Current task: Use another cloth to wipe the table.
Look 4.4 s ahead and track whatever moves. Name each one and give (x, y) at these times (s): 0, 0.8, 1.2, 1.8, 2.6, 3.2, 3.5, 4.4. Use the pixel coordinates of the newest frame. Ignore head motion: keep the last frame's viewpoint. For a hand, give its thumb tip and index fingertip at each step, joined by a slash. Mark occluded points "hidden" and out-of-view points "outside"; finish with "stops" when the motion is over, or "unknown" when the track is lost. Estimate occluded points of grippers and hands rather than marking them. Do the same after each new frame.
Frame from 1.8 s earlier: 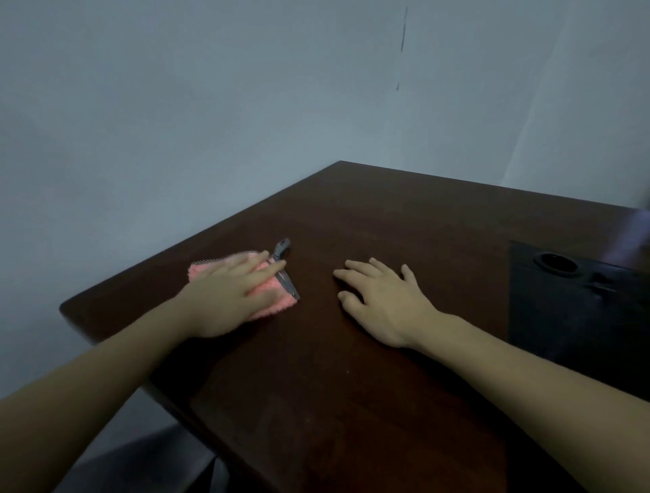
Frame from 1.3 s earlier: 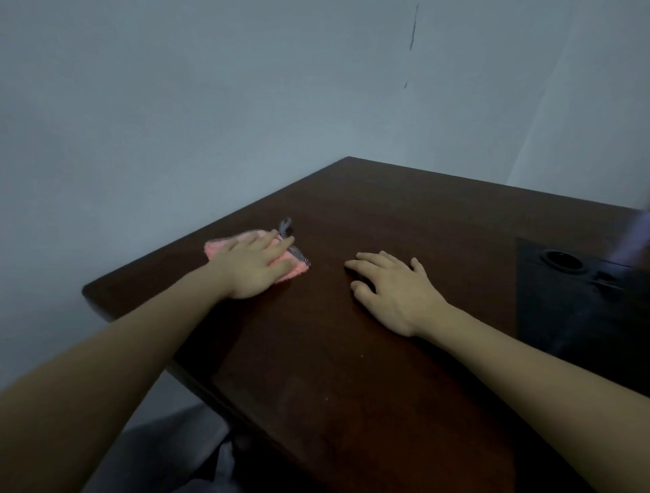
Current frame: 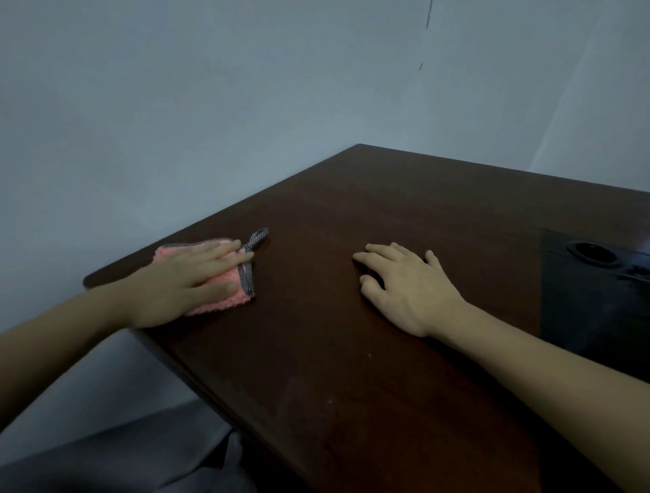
pink cloth with checkered trim: (203, 276) (168, 282) (170, 260) (163, 283) (238, 336) (262, 334) (275, 330) (323, 330)
left hand: (229, 284)/(255, 253) (195, 289)/(221, 254) (210, 266)/(215, 235) (190, 289)/(218, 253) (270, 350)/(297, 301) (310, 354)/(322, 291) (321, 344)/(330, 290) (366, 346)/(375, 293)
right hand: (360, 271)/(353, 249) (363, 273)/(354, 250) (364, 273)/(355, 251) (363, 274)/(355, 250) (373, 264)/(363, 246) (435, 294)/(422, 266) (415, 288)/(402, 266) (438, 277)/(428, 253)

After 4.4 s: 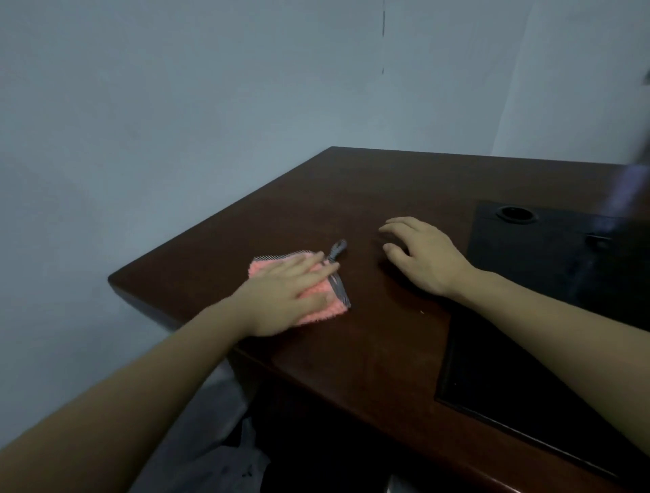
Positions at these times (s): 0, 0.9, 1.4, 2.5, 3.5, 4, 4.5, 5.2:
pink cloth with checkered trim: (299, 290) (362, 351) (353, 344) (519, 425) outside outside (622, 376) outside
left hand: (330, 296)/(337, 261) (397, 345)/(400, 294) (303, 263)/(309, 248) (385, 288)/(386, 264) (497, 337)/(485, 297) stops
right hand: (385, 243)/(379, 227) (415, 261)/(407, 239) (308, 352)/(315, 299) (475, 440)/(445, 355) outside/(585, 370) outside/(625, 440) (566, 363)/(533, 319) (625, 364)/(596, 311)

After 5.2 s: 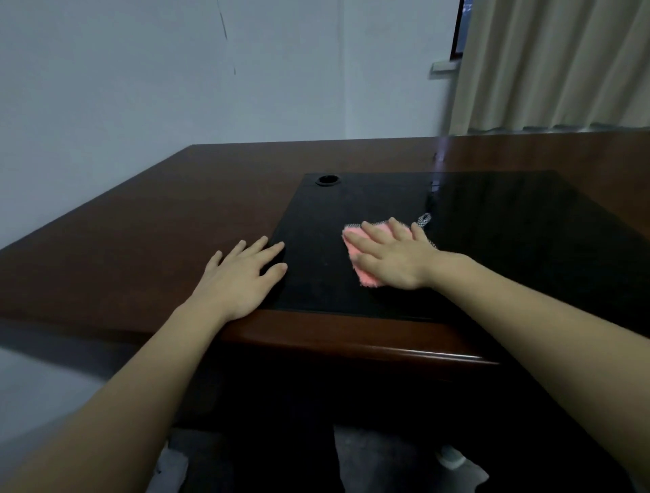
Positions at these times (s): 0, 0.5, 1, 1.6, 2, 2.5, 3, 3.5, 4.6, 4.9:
pink cloth with checkered trim: (388, 253) (424, 332) (438, 247) (477, 263) (484, 297) (479, 250) (529, 321) (529, 259) (628, 299) (643, 302)
left hand: (284, 261)/(283, 240) (328, 253)/(331, 227) (353, 259)/(354, 239) (354, 258)/(355, 238) (353, 260)/(356, 240) (381, 249)/(386, 230) (416, 236)/(420, 220) (415, 238)/(422, 222) (498, 249)/(503, 229) (499, 249)/(503, 229)
right hand: (354, 255)/(347, 229) (393, 348)/(357, 295) (401, 246)/(395, 223) (442, 258)/(429, 232) (439, 299)/(422, 261) (449, 251)/(434, 226) (491, 328)/(460, 282) (487, 254)/(480, 228) (574, 297)/(549, 257) (599, 303)/(567, 261)

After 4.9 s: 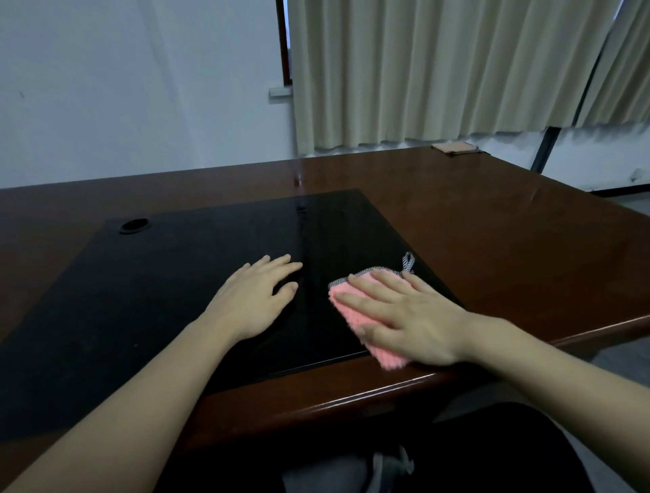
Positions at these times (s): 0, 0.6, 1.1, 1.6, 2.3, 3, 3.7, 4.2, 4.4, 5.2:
pink cloth with checkered trim: (388, 313) (420, 330) (424, 261) (460, 328) (458, 296) (462, 247) (490, 257) (533, 301) (538, 296) (578, 299)
left hand: (293, 280)/(301, 257) (291, 280)/(304, 256) (341, 265)/(343, 247) (341, 265)/(343, 247) (341, 266)/(345, 247) (396, 252)/(394, 236) (395, 252)/(394, 235) (400, 252)/(404, 232) (436, 249)/(435, 231) (446, 246)/(444, 231)
right hand: (357, 323)/(338, 285) (388, 343)/(357, 295) (395, 264)/(385, 237) (437, 342)/(399, 296) (428, 306)/(406, 268) (432, 248)/(423, 227) (463, 257)/(448, 232) (512, 310)/(474, 271) (518, 304)/(480, 268) (557, 310)/(515, 267)

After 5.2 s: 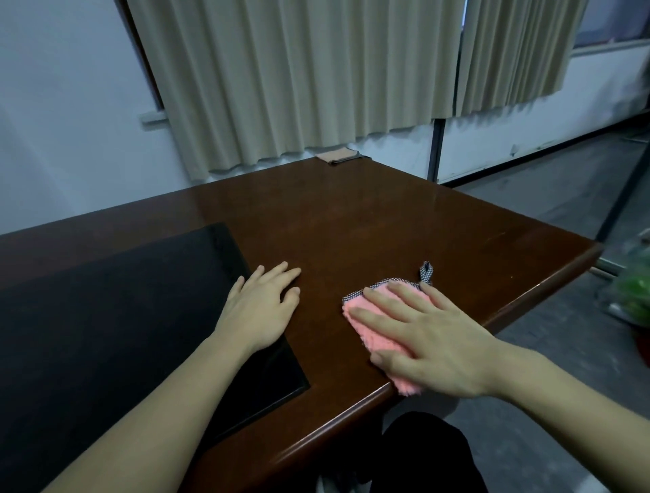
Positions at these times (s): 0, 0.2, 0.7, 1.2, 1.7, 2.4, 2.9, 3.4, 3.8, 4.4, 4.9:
pink cloth with checkered trim: (402, 331) (399, 303) (405, 286) (424, 278) (450, 292) (447, 238) (480, 265) (483, 244) (511, 244) (535, 238) (520, 239)
left hand: (296, 283)/(299, 263) (296, 282)/(299, 263) (297, 284)/(300, 263) (345, 268)/(344, 248) (371, 259)/(369, 238) (382, 253)/(378, 236) (391, 252)/(389, 233) (416, 247)/(412, 232) (416, 247)/(412, 231) (415, 245)/(410, 231) (391, 242)/(385, 228)
right hand: (378, 353)/(348, 302) (376, 319)/(354, 279) (371, 296)/(361, 261) (396, 286)/(382, 253) (424, 304)/(401, 265) (417, 242)/(413, 220) (465, 270)/(433, 243) (452, 247)/(445, 224) (496, 244)/(467, 223) (510, 239)/(504, 214) (492, 242)/(483, 217)

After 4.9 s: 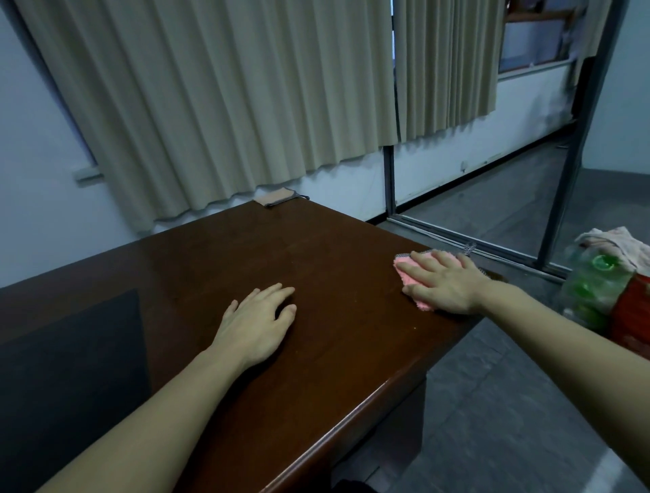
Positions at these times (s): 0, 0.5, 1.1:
pink cloth with checkered trim: (431, 278) (361, 259) (302, 219)
left hand: (294, 301)/(294, 283) (242, 279)/(246, 265) (229, 236)/(234, 228)
right hand: (403, 285)/(397, 258) (338, 266)/(334, 244) (290, 223)/(284, 215)

